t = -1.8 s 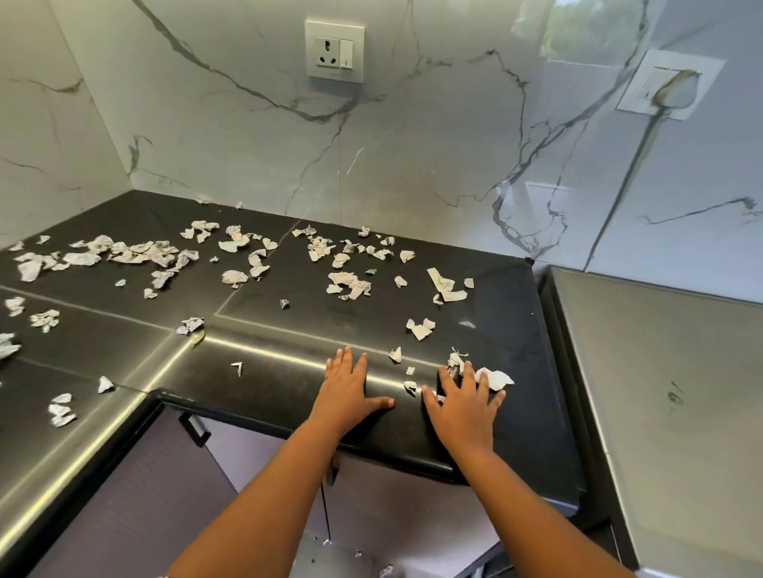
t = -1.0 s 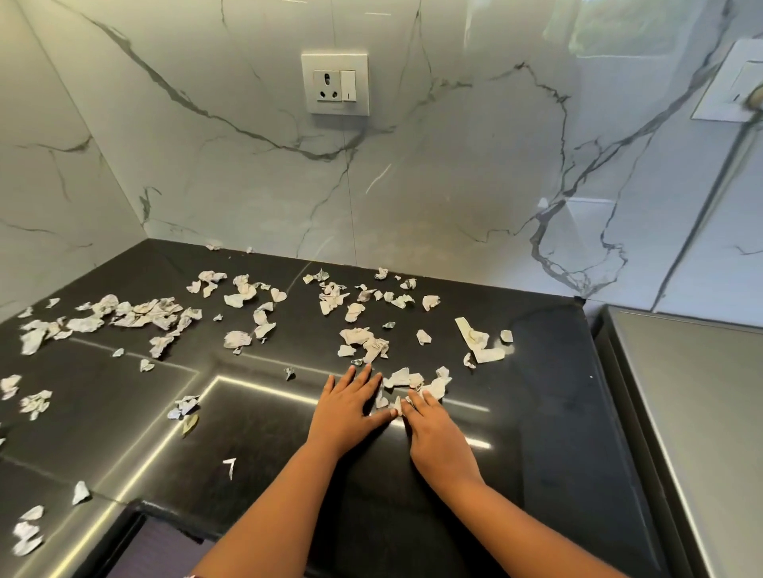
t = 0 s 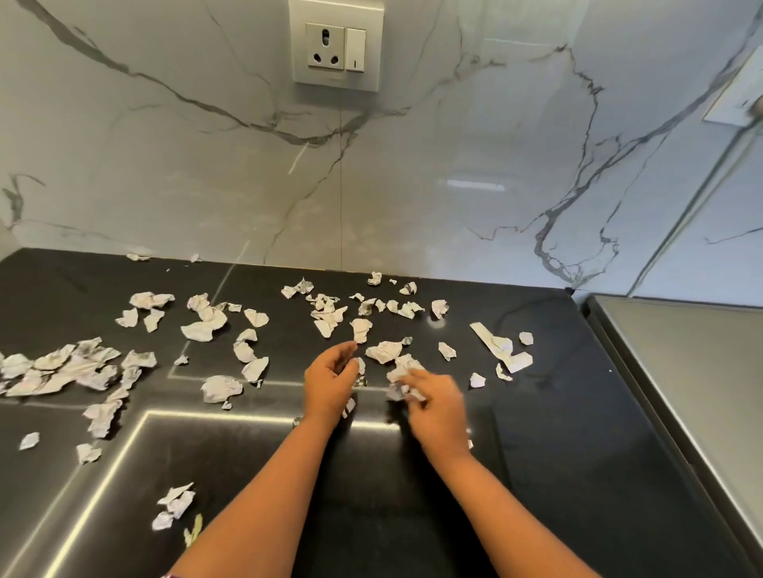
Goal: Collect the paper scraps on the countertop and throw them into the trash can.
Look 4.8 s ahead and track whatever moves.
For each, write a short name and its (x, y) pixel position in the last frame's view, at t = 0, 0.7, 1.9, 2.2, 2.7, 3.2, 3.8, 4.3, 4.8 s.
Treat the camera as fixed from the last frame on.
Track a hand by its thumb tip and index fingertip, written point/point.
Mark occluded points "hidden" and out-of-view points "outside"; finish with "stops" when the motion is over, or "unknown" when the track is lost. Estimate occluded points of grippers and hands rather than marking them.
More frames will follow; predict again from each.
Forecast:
white paper scraps: (393, 369) (402, 369) (395, 367) (384, 358) (381, 362) (372, 358) (366, 347) (366, 365) (367, 375)
left hand: (361, 364)/(360, 345) (385, 378)/(377, 350) (395, 385)/(376, 347) (372, 385)/(363, 360) (377, 368)/(354, 338) (381, 362)/(351, 338) (372, 355)/(339, 329) (364, 355)/(333, 326) (366, 355)/(333, 323)
right hand: (421, 398)/(407, 378) (438, 425)/(460, 392) (490, 349)/(508, 334) (419, 368)/(414, 347) (416, 348)/(416, 328) (407, 312)/(410, 298) (385, 299)/(386, 283) (368, 292)/(368, 276) (363, 340)/(343, 332)

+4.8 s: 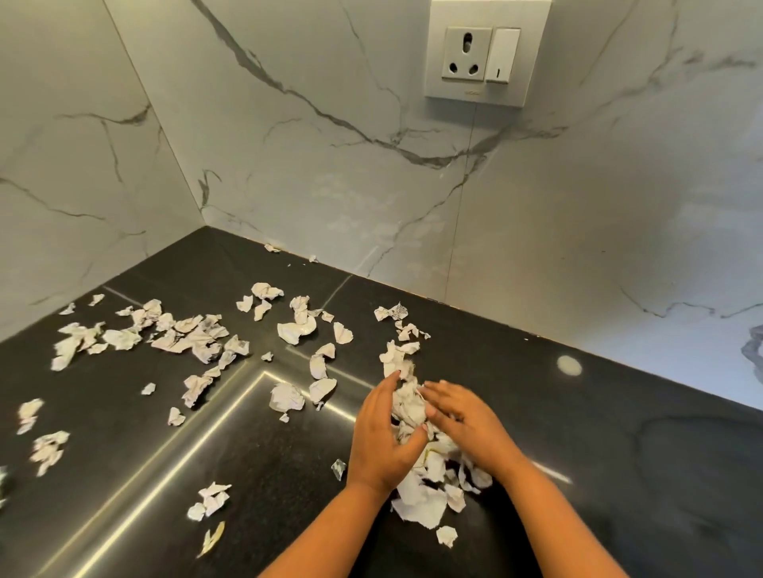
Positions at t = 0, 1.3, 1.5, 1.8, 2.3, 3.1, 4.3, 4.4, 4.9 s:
white paper scraps: (423, 447) (352, 485) (343, 479) (342, 482) (345, 486) (349, 477) (335, 464) (338, 473) (339, 504)
left hand: (427, 424)/(405, 370) (305, 446)/(286, 401) (305, 410)/(289, 374) (289, 411)/(296, 395) (274, 400)/(276, 374) (270, 400)/(278, 370) (275, 397)/(254, 345) (276, 397)/(254, 346) (272, 401)/(275, 371)
right hand: (427, 407)/(417, 380) (335, 498)/(345, 439) (324, 493)/(333, 436) (336, 468)/(343, 422) (321, 415)/(320, 400) (380, 328)/(395, 311) (287, 362)/(282, 356) (286, 375)/(279, 370) (261, 461)/(271, 425)

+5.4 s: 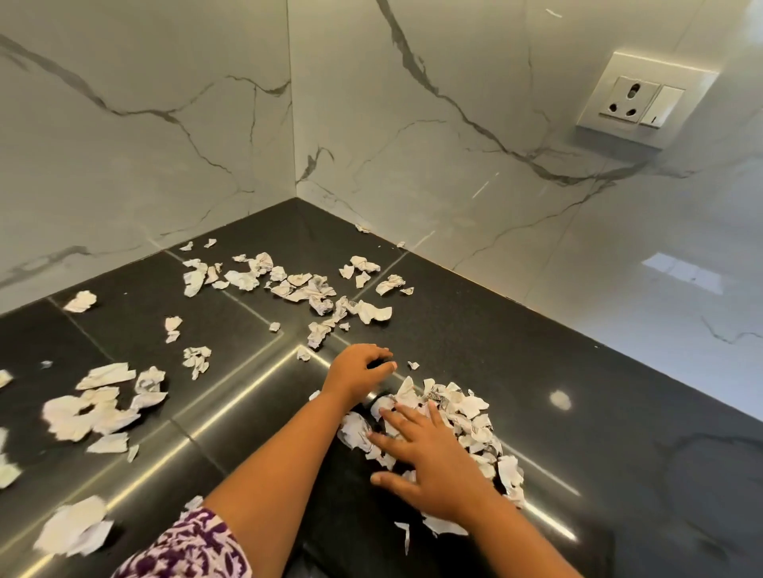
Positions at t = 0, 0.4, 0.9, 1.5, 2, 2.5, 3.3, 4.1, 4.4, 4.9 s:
white paper scraps: (447, 435) (456, 433) (453, 415) stops
left hand: (393, 364)/(392, 362) (390, 396)/(388, 386) (319, 458)/(303, 428) (243, 528)/(174, 505) (123, 566)/outside outside outside outside (14, 469)/outside outside
right hand: (375, 472)/(368, 429) (372, 509)/(363, 491) (379, 512)/(369, 489) (381, 482)/(372, 441) (380, 479)/(370, 443) (385, 485)/(376, 453) (357, 480)/(363, 475) outside (147, 484)/(171, 461) (114, 407)/(143, 379)

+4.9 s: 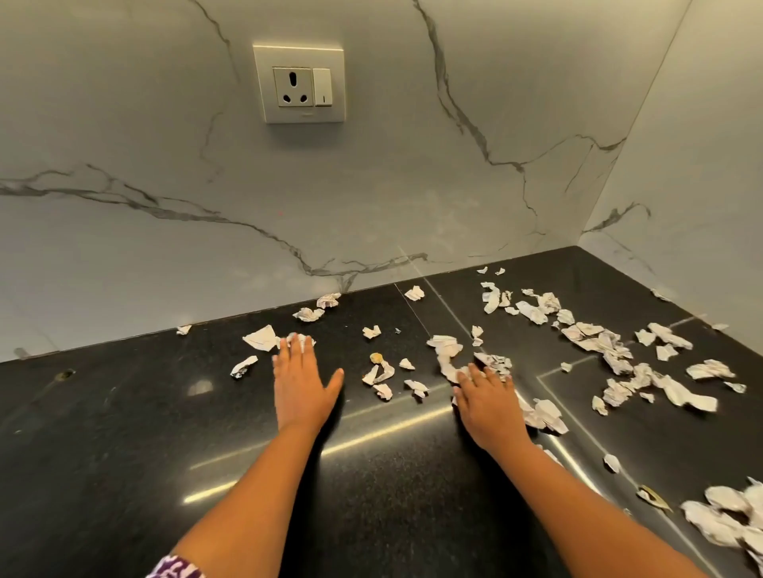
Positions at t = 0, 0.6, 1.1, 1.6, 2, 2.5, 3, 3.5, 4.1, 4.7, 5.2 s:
white paper scraps: (737, 522) (737, 522) (737, 522) (737, 522) (737, 522) (737, 522) (737, 522) (737, 522) outside outside outside
left hand: (339, 364)/(302, 332) (313, 351)/(280, 324) (312, 340)/(291, 309) (267, 324)/(231, 317) (383, 333)/(365, 309) (420, 369)/(400, 340) (523, 424)/(496, 370) (549, 429)/(511, 377) (552, 403)/(513, 353) (549, 407)/(519, 363) (569, 396)/(556, 362)
right hand: (456, 383)/(459, 368) (398, 371)/(402, 352) (396, 376)/(406, 376) (394, 371)/(404, 368) (394, 375)/(398, 365) (451, 401)/(442, 381) (544, 476)/(539, 441) (584, 509)/(575, 464) (591, 443)/(580, 421) (626, 438)/(618, 417) (604, 419)/(595, 397)

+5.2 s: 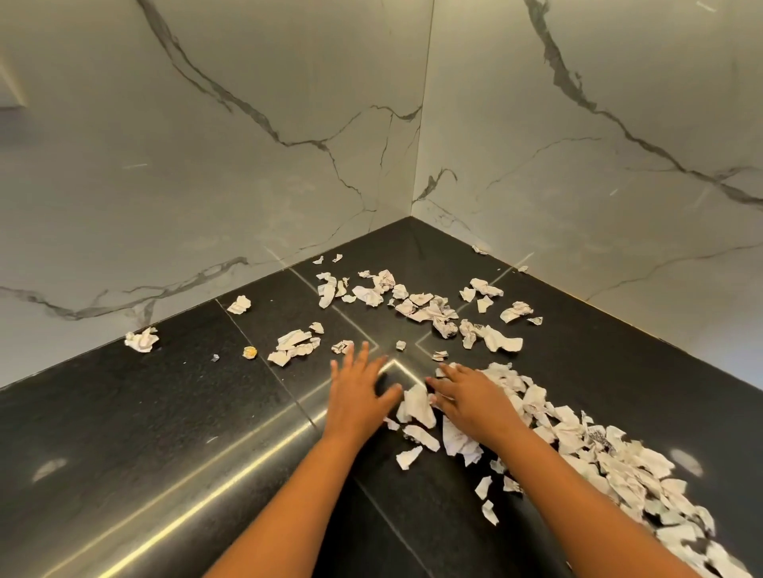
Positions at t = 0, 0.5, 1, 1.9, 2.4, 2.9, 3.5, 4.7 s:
white paper scraps: (584, 453) (542, 429) (502, 402) (501, 399) (496, 394) (496, 394) (493, 385) (525, 441)
left hand: (400, 379)/(386, 346) (356, 358)/(350, 326) (279, 340)/(250, 302) (338, 331)/(306, 292) (342, 306)/(314, 275) (359, 280)/(324, 254) (383, 295)/(383, 287) (472, 360)/(478, 356)
right hand: (433, 392)/(426, 369) (374, 383)/(371, 351) (303, 353)/(300, 331) (374, 360)/(387, 329) (371, 367)/(391, 344) (369, 368)/(387, 348) (372, 365)/(385, 343) (590, 433)/(601, 414)

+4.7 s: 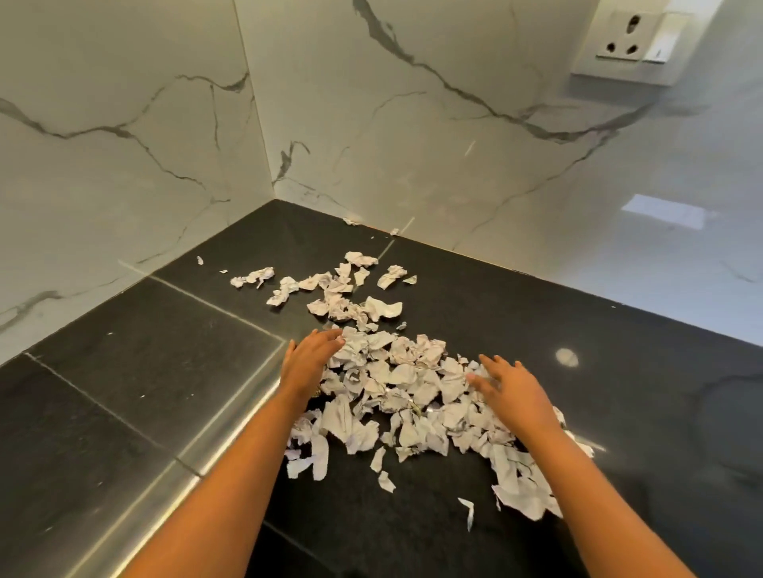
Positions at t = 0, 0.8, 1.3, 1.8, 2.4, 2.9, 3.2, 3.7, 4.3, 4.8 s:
white paper scraps: (411, 399) (428, 414) (421, 409) (411, 409) (405, 395) (402, 390) (397, 386) (396, 380) (391, 365) (400, 383)
left hand: (344, 339)/(354, 332) (384, 365)/(385, 345) (324, 351)/(311, 332) (309, 317)/(271, 291) (314, 307)/(289, 276) (318, 307)/(289, 277) stops
right hand: (462, 374)/(471, 352) (462, 398)/(484, 356) (451, 331)/(453, 339) (407, 330)/(412, 343) (378, 310)/(379, 307) (375, 322)/(367, 309) (356, 274)/(353, 258) (362, 318)/(358, 312) (374, 250)/(379, 236) (387, 305)/(385, 298)

